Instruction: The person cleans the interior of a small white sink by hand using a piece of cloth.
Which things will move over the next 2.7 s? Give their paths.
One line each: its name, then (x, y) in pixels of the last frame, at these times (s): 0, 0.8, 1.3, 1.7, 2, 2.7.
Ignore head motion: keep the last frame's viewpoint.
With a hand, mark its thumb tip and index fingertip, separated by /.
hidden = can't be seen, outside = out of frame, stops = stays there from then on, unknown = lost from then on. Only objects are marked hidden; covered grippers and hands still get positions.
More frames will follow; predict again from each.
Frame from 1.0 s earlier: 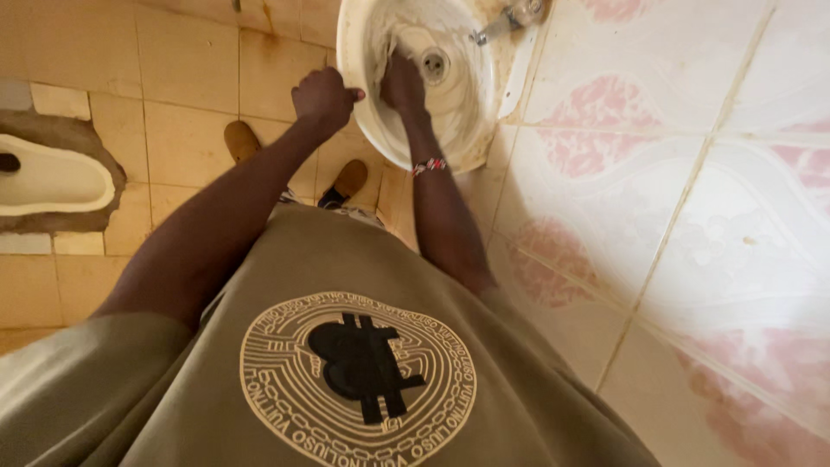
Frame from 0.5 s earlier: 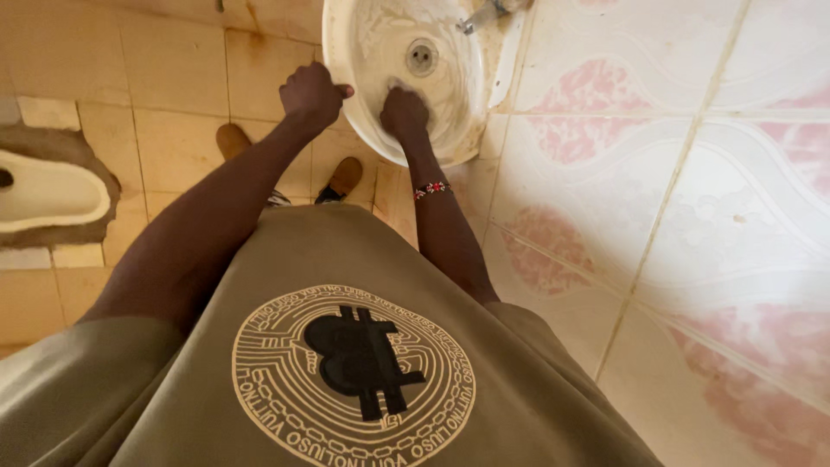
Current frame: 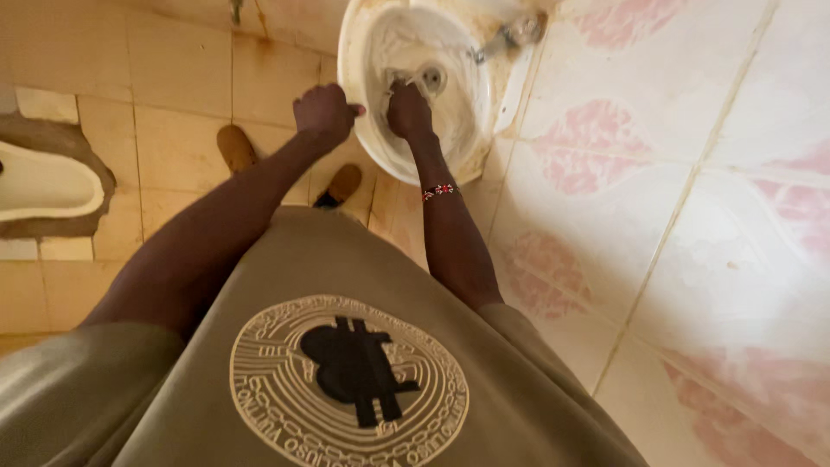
small grey cleaning cloth: (398, 78) (405, 103) (420, 76) (416, 99) (424, 73) (429, 56)
right hand: (401, 98)/(403, 85) (403, 110)/(409, 108) (406, 93)/(412, 87) (407, 110)/(412, 108) (414, 96)/(430, 69) (411, 71)/(419, 58)

